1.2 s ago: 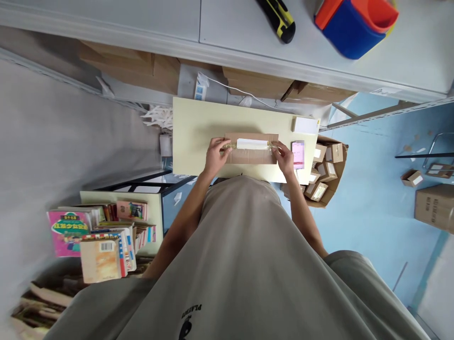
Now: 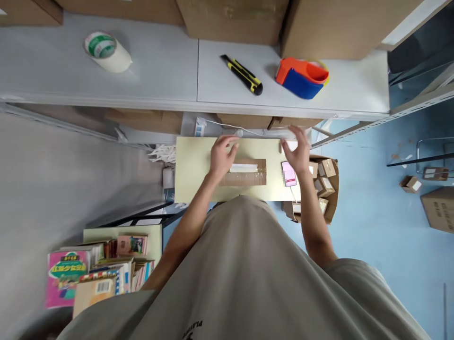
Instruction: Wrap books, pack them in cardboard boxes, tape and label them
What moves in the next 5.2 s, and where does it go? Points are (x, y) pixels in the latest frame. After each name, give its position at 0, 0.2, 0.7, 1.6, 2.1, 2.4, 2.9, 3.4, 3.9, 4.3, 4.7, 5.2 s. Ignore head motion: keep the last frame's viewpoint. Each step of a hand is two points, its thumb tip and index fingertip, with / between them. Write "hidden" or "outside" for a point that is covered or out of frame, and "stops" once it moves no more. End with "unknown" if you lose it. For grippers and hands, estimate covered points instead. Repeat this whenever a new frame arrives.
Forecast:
orange and blue tape dispenser: (302, 77) (301, 79) (290, 98) (243, 173) (228, 177) (222, 179) (215, 178) (217, 183) (231, 192) (232, 180) (233, 175) (234, 176)
left hand: (236, 144)/(239, 140) (264, 108)/(270, 104) (270, 135)/(269, 132) (224, 181)/(217, 161) (202, 185)/(207, 174) (195, 184)/(203, 173) (186, 183)/(193, 173) (193, 190)/(198, 176) (215, 180)/(217, 186) (216, 169)/(215, 176) (225, 167)/(222, 176) (232, 182)/(227, 167)
right hand: (281, 141)/(284, 128) (297, 94)/(298, 83) (283, 116)/(281, 112) (236, 188)/(245, 178) (223, 192)/(234, 176) (219, 194)/(231, 180) (212, 193)/(225, 181) (218, 198)/(227, 184) (220, 196)/(240, 196) (216, 184)/(242, 185) (214, 178)/(235, 171) (217, 182)/(236, 174)

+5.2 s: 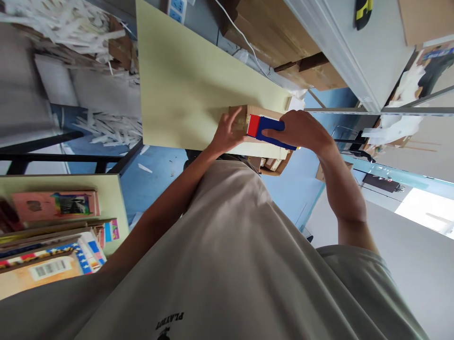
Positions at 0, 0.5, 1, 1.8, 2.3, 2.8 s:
small cardboard box: (250, 120) (255, 122) (263, 125) (257, 125) (254, 125) (270, 125)
orange and blue tape dispenser: (270, 130) (276, 132) (270, 131) (301, 135) (281, 132) (292, 127)
left hand: (251, 134)/(242, 112) (250, 133)/(249, 123) (246, 128)/(239, 119) (232, 118)/(229, 118) (230, 118)/(227, 117) (250, 113)/(250, 103)
right hand: (258, 133)/(272, 128) (266, 135)/(280, 129) (260, 133)/(267, 122) (299, 137)/(303, 136) (281, 135)/(284, 133) (296, 130)/(295, 133)

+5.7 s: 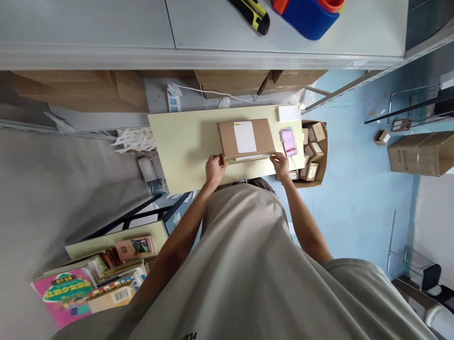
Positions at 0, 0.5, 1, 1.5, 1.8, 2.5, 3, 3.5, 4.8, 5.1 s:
white shipping label: (289, 112) (289, 112) (289, 112) (289, 110) (291, 109) (279, 108) (275, 109) (282, 102) (334, 128) (327, 131)
left hand: (226, 164)/(226, 159) (220, 155)/(219, 151) (270, 124)/(271, 121) (276, 116)/(273, 117) (274, 114)/(271, 115) (271, 95)/(262, 106) (262, 96)/(258, 106) (270, 91)/(263, 103) (303, 147)/(297, 153) (299, 149)/(292, 155)
right hand: (271, 156)/(268, 155) (290, 136)/(286, 135) (291, 115)/(288, 115) (292, 115)/(288, 116) (295, 111)/(289, 116) (272, 103)/(275, 114) (272, 105)/(275, 115) (271, 105)/(272, 116) (320, 126)/(308, 133) (314, 129)/(304, 135)

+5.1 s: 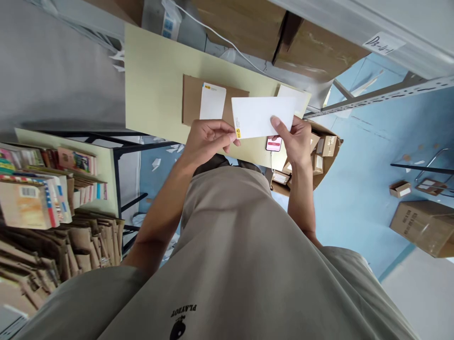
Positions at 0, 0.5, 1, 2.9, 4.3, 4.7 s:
white shipping label: (263, 116) (193, 110) (102, 95) (137, 91) (195, 116) (195, 109)
left hand: (240, 134)/(234, 140) (193, 123)/(191, 128) (107, 119)/(114, 121) (93, 46)/(107, 54) (184, 109)/(178, 112) (187, 95)/(182, 96)
right hand: (272, 117)/(268, 125) (209, 109)/(224, 109) (92, 113)/(113, 118) (140, 105)/(149, 115) (214, 119)/(216, 120) (209, 121)/(214, 125)

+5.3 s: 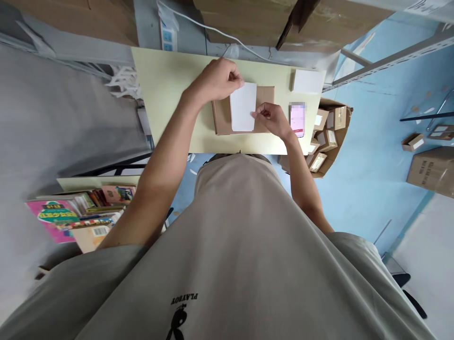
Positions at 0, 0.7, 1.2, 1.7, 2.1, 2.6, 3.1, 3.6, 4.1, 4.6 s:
small cardboard box: (243, 110) (243, 110) (243, 110) (243, 110) (243, 110) (242, 109) (244, 107) (244, 106) (246, 106) (243, 121)
left hand: (238, 89)/(240, 87) (238, 98)/(239, 91) (240, 100)/(238, 90) (237, 94)/(238, 93) (238, 93)/(237, 93) (243, 88)/(239, 90) (239, 92)/(235, 88) (233, 85)/(230, 87) (241, 91)/(235, 89) (233, 139)/(218, 110)
right hand: (246, 113)/(255, 116) (246, 116)/(254, 119) (247, 117)/(254, 118) (249, 120)/(251, 122) (234, 123)/(234, 125) (242, 104)/(242, 108) (240, 93)/(239, 96) (235, 86)/(237, 89) (241, 121)/(242, 125) unknown

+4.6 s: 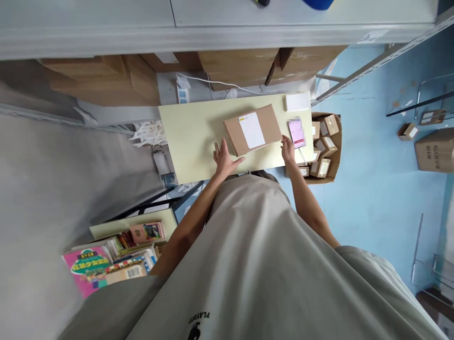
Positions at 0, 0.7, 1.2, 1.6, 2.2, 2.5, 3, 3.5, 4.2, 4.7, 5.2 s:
small cardboard box: (250, 142) (250, 159) (300, 147) (350, 139) (326, 145) (326, 145) hidden hidden hidden hidden hidden
white shipping label: hidden hidden hidden (376, 128) (356, 139) hidden hidden hidden hidden hidden hidden
pale yellow book with barcode: (126, 276) (126, 276) (126, 276) (126, 276) (126, 276) (126, 276) (126, 276) (126, 276) (143, 274) (147, 270) (154, 264)
left hand: (246, 158)/(230, 137) (233, 156)/(233, 156) (335, 136)/(325, 134) (361, 153)/(362, 155) (340, 164)/(340, 159) (324, 174)/(323, 166) (217, 253)/(213, 241) (159, 311)/(160, 299) (151, 292)/(154, 286) (149, 293)/(152, 288) (114, 286)/(114, 282)

